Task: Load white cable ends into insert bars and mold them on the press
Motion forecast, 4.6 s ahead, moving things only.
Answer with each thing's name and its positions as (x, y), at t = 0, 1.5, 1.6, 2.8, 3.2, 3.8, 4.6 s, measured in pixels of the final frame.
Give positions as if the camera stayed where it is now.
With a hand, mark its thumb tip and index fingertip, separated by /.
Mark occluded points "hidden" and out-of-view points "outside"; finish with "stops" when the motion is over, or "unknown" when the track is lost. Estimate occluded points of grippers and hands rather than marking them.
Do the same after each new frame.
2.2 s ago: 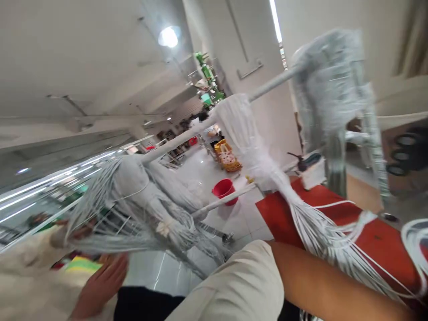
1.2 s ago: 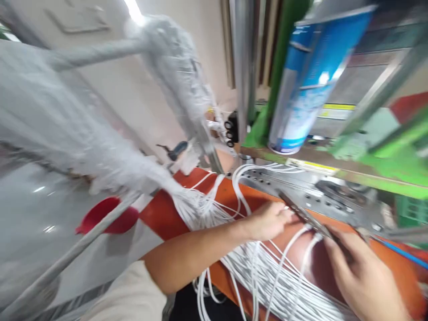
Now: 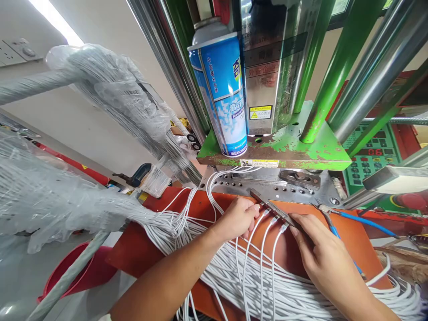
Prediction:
metal insert bar: (276, 211) (272, 217) (272, 217) (275, 224) stops
metal insert bar: hidden hidden hidden hidden (279, 166) (303, 196) (294, 211)
bunch of white cables: (217, 177) (217, 177) (217, 177) (243, 166) (256, 198) (290, 260) (272, 252)
bunch of white cables: (261, 241) (260, 259) (260, 260) (260, 307) stops
left hand: (259, 205)/(257, 219) (270, 228)/(265, 233) (270, 227)/(265, 233) (239, 171)/(241, 170) (265, 220)/(251, 210) (323, 273)/(322, 294) (306, 296)/(291, 308)
right hand: (292, 230)/(286, 221) (288, 235)/(276, 225) (288, 233)/(277, 224) unknown

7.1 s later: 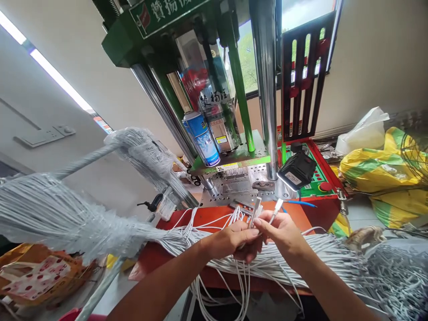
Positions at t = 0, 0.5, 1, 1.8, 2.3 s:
bunch of white cables: (254, 227) (160, 182) hidden hidden hidden
bunch of white cables: (243, 276) (243, 276) (234, 231) (234, 190) (236, 186)
left hand: (260, 228)/(257, 250) (159, 171)/(170, 174) (247, 247)/(247, 232) (237, 188)/(236, 195) (231, 181)/(234, 174)

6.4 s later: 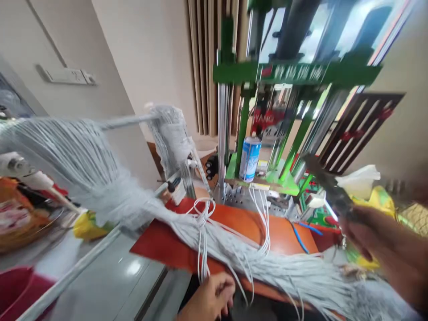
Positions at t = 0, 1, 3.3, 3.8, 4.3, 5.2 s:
bunch of white cables: hidden (244, 262) (264, 254) (271, 247) (267, 234) (297, 288)
left hand: (238, 289)/(239, 292) (233, 257)/(238, 260) unknown
right hand: (345, 216)/(336, 211) (248, 292)/(257, 289) (271, 253)/(272, 258) (273, 245)/(273, 250) (276, 233)/(277, 241) (315, 270)/(321, 284)

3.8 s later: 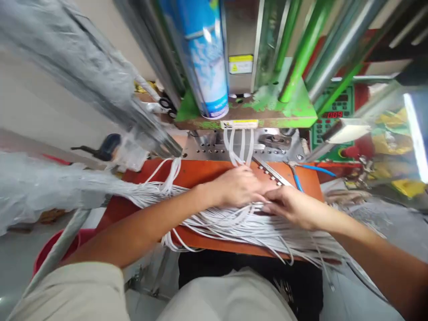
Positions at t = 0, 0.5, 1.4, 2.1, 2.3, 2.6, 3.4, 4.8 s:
bunch of white cables: (257, 205) (243, 204) (282, 255) (246, 198) (251, 201) (256, 203) (253, 208) (257, 203)
left hand: (262, 199)/(255, 193) (246, 220)/(254, 180) (316, 271)/(297, 273) (271, 175)/(266, 183) (276, 183)/(269, 193) (284, 188)/(276, 199) (284, 192)/(275, 201) (274, 179)/(262, 191)
right hand: (260, 205)/(260, 207) (261, 201)/(263, 210) (317, 236)/(322, 248) (287, 186)/(284, 187) (286, 192)/(285, 191) (285, 193)/(279, 189) (289, 195)/(283, 197) (288, 196)/(282, 194)

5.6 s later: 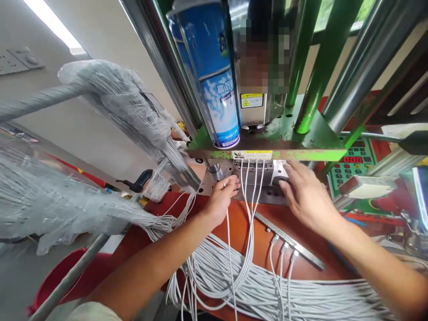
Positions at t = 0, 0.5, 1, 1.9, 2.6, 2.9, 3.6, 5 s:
metal insert bar: (259, 164) (259, 162) (259, 159) (260, 197) (261, 198) (262, 198) (262, 198) hidden
bunch of white cables: (251, 189) (240, 186) (232, 197) (235, 252) (235, 307) outside outside hidden
left hand: (236, 178)/(238, 177) (249, 161)/(250, 170) (246, 181)/(250, 188) (243, 241)/(249, 239) (238, 297)/(243, 304) outside (257, 316)/(281, 314) (255, 250)/(258, 243)
right hand: (282, 184)/(280, 177) (261, 147)/(264, 140) (273, 162)/(276, 160) (271, 200)/(273, 205) (285, 212)/(264, 216) (336, 253)/(313, 244) outside unknown

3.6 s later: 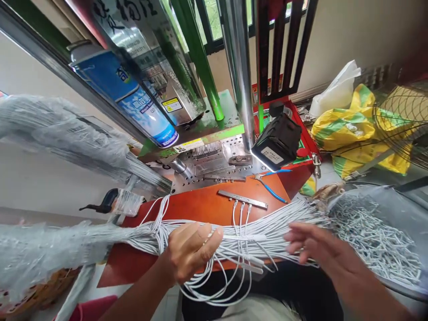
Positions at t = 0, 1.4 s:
left hand: (210, 244)/(223, 236) (203, 208)/(211, 205)

